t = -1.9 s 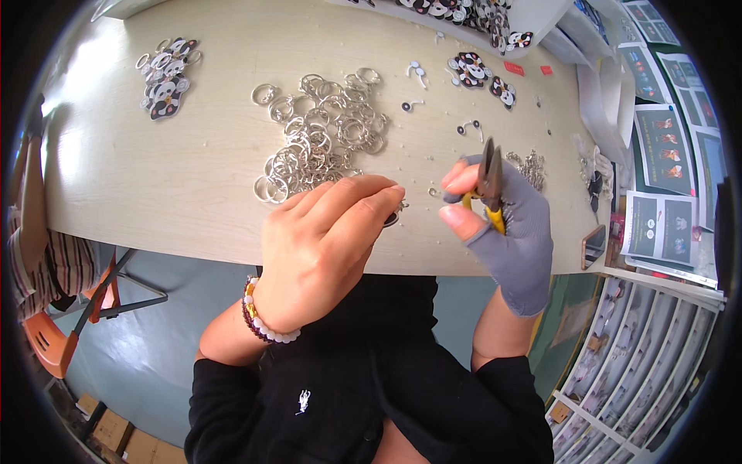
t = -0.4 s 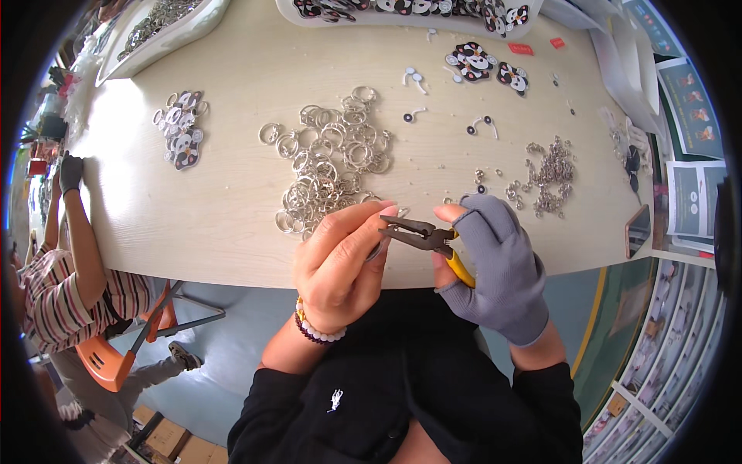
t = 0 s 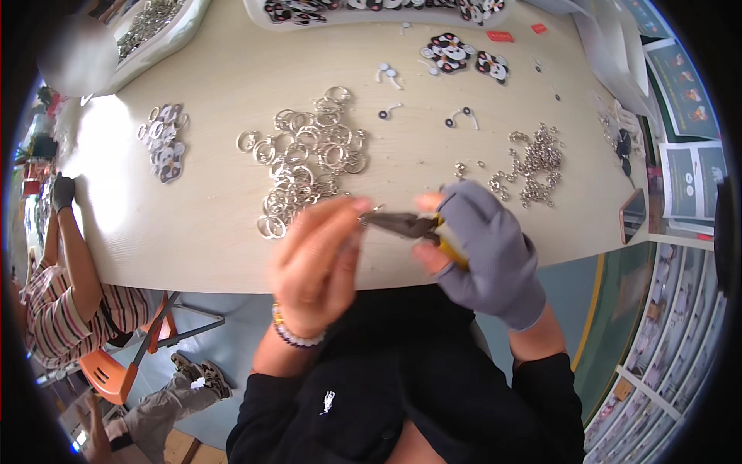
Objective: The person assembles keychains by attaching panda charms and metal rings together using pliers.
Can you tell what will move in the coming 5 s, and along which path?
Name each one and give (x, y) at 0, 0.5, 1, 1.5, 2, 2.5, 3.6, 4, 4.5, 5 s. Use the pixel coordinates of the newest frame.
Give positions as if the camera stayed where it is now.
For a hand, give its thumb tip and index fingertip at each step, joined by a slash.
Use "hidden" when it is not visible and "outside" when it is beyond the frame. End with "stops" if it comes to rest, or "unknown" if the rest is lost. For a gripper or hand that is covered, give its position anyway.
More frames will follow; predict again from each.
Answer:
yellow-handled pliers: (420, 227) (413, 193) (415, 208) (542, 172) (532, 151) (511, 163) (427, 177) (469, 142) (450, 155) (410, 226)
panda charm: hidden hidden hidden (442, 94) (474, 139) (412, 201) (265, 219) (351, 219) (339, 220) (320, 253)
metal key ring with chain: hidden hidden hidden hidden hidden hidden (395, 184) (412, 185) (398, 192) (342, 224)
left hand: (351, 230)/(354, 206) (274, 108)/(266, 71) (456, 71)/(448, 35) (460, 96)/(441, 88) (470, 116)/(462, 123) (397, 216)/(397, 190) (282, 213)/(288, 197) (364, 224)/(368, 215) (354, 223)/(355, 209) (338, 231)/(325, 215)
right hand: (419, 240)/(436, 212) (438, 211)/(439, 193) (436, 220)/(438, 202) (518, 181)/(518, 175) (494, 163)/(518, 148) (456, 199)/(477, 168) (415, 196)/(414, 185) (436, 195)/(427, 182) (422, 196)/(413, 187) (418, 268)/(395, 195)

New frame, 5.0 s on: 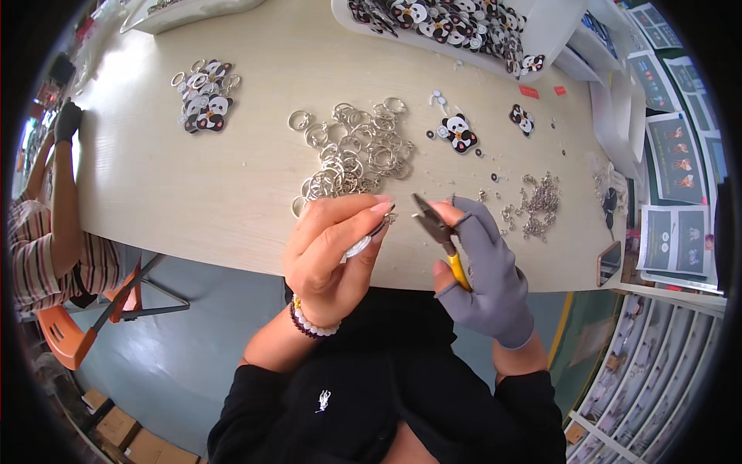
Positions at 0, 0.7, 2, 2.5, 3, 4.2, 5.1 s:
yellow-handled pliers: (442, 233) (437, 241) (482, 188) (537, 215) (530, 226) (481, 164) (493, 205)
panda charm: (363, 241) (379, 236) hidden hidden hidden hidden hidden
panda charm: (458, 132) (458, 132) (465, 140) (498, 175) (483, 217) (357, 230) (394, 245)
metal key ring with chain: (391, 218) (408, 233) hidden hidden hidden hidden hidden
metal key ring with chain: hidden hidden hidden hidden hidden (431, 183) (411, 228)
left hand: (379, 226)/(382, 206) (393, 231)/(397, 214) (460, 147)/(446, 127) (481, 194)/(491, 179) (475, 235)/(479, 213) (370, 232)/(376, 214) (380, 243)/(402, 218)
right hand: (439, 272)/(435, 203) (430, 269)/(436, 231) (502, 199)/(499, 185) (500, 221)/(507, 212) (493, 237)/(498, 229) (436, 191)/(440, 186) (452, 217)/(465, 204)

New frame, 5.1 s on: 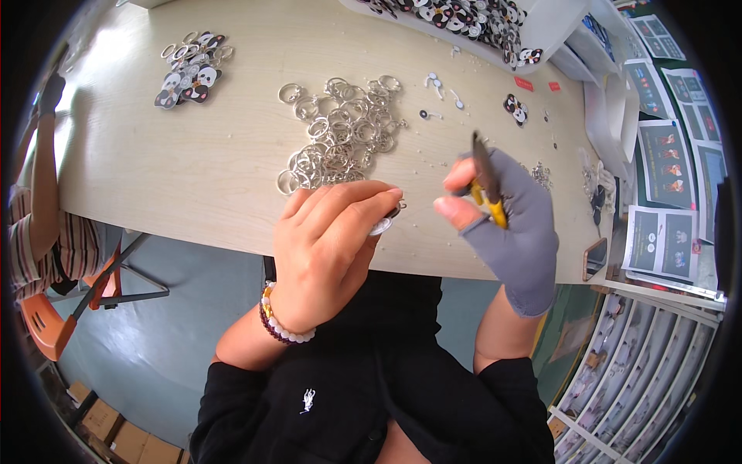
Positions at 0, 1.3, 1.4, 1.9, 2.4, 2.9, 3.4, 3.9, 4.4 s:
yellow-handled pliers: (488, 186) (416, 242) (412, 240) (421, 231) (511, 209) (474, 213) (530, 215) (533, 218) (519, 201)
panda charm: (384, 223) (368, 247) (363, 244) (367, 236) hidden hidden hidden hidden hidden
panda charm: (516, 109) (516, 109) (516, 109) (516, 109) (516, 109) (516, 109) (511, 152) (499, 219) (464, 203)
metal key ring with chain: (401, 205) (393, 236) (394, 233) (397, 225) hidden hidden hidden hidden hidden
left hand: (368, 222)/(393, 194) (376, 227)/(381, 214) (374, 229)/(381, 211) (377, 223)/(388, 202) (184, 75)/(179, 33) (492, 116)/(495, 93) (495, 111)/(505, 106) (488, 220)/(493, 211) (454, 210)/(473, 200)
right hand: (445, 196)/(459, 183) (417, 269)/(422, 215) (412, 266)/(415, 221) (415, 247)/(425, 220) (507, 218)/(517, 205) (486, 231)/(491, 215) (521, 220)/(531, 212) (514, 223)/(515, 218) (478, 203)/(484, 203)

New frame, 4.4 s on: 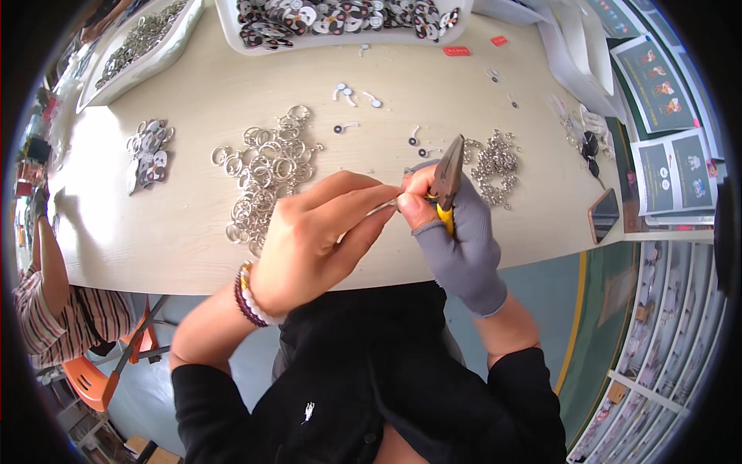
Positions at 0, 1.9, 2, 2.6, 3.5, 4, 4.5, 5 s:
yellow-handled pliers: (444, 188) (399, 165) (400, 164) (401, 201) (367, 236) (428, 135) (419, 98) (359, 103)
panda charm: (377, 210) (325, 226) (325, 227) (304, 244) hidden hidden hidden hidden
metal key ring with chain: hidden (358, 207) (358, 207) (322, 232) (311, 230) hidden hidden hidden
small black and white plastic scraps: (344, 93) (344, 93) (344, 93) (344, 93) (344, 93) (344, 93) (344, 93) (370, 107)
left hand: (376, 218)/(390, 203) (333, 231)/(332, 221) (333, 231)/(333, 221) (310, 234)/(307, 217) (287, 229)/(289, 207) (270, 150)/(269, 101) (335, 90)/(343, 65) (318, 125)/(324, 88)
right hand: (392, 205)/(402, 202) (376, 212)/(373, 202) (375, 211)/(374, 200) (415, 259)/(370, 191) (384, 248)/(367, 216) (436, 150)/(437, 133) (420, 117)/(422, 104) (382, 97)/(370, 85)

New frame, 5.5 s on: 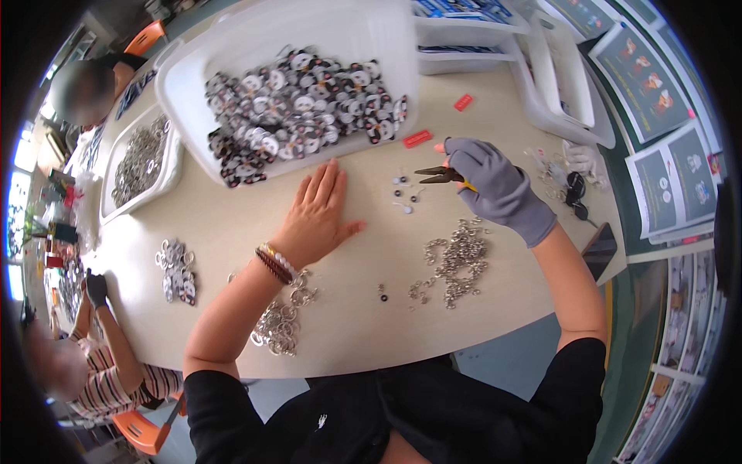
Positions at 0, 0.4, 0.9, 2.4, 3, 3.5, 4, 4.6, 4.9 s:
yellow-handled pliers: (450, 175) (527, 191) (547, 216) (544, 242) (408, 124) (395, 130) (393, 138) (368, 202) (395, 240)
large white bin of panda charms: (292, 87) (292, 87) (292, 87) (292, 87) (294, 78) (293, 78) (288, 77) (293, 170) (293, 170)
small red tag: (416, 138) (416, 138) (416, 138) (465, 88) stops
small black and white plastic scraps: (405, 194) (465, 155) (507, 138) hidden (505, 131) stops
left hand: (359, 223)/(339, 171) (452, 213)/(437, 155) (506, 150)/(488, 111) (514, 129)/(501, 93) (272, 167)/(224, 128) (320, 171)/(290, 126) (298, 184)/(274, 147) (298, 228)/(290, 194) (338, 250)/(339, 216)
right hand: (460, 185)/(448, 166) (527, 199)/(524, 171) (539, 222)/(542, 200) (531, 242)/(536, 235) (412, 137)/(401, 98) (393, 146)/(390, 114) (394, 151)/(380, 117) (380, 220)/(362, 193) (407, 256)/(400, 233)

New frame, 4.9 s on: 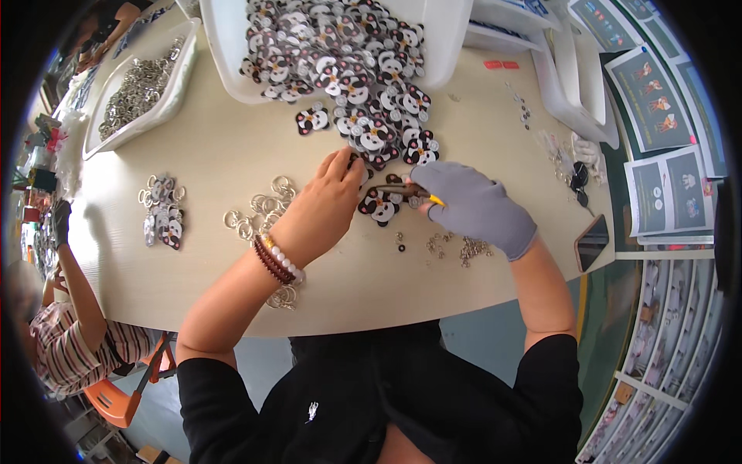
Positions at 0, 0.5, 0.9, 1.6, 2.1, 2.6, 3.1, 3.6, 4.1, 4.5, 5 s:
yellow-handled pliers: (415, 190) (395, 241) (394, 249) (389, 257) (373, 258) (371, 290) (529, 127) (427, 258) (431, 258) (394, 271) (361, 316)
panda charm: hidden hidden hidden hidden hidden hidden hidden hidden (344, 243) (354, 290) (326, 333)
left hand: (351, 197)/(357, 160) (389, 184)/(393, 142) (365, 202)/(368, 165) (365, 243)/(380, 218) (364, 232)/(388, 207) (340, 253)/(351, 227) (369, 199)/(400, 168) (365, 235)/(388, 212) (352, 255)/(344, 238) (354, 302)/(353, 292) (330, 334)/(330, 320)
right hand: (426, 209)/(421, 184) (418, 250)/(412, 236) (417, 254)/(410, 239) (412, 257)/(404, 246) (399, 252)/(394, 241) (399, 296)/(393, 282) (519, 149)/(528, 137) (446, 261)/(444, 252) (430, 270)/(432, 254) (375, 294)/(386, 279) (330, 326)/(343, 320)

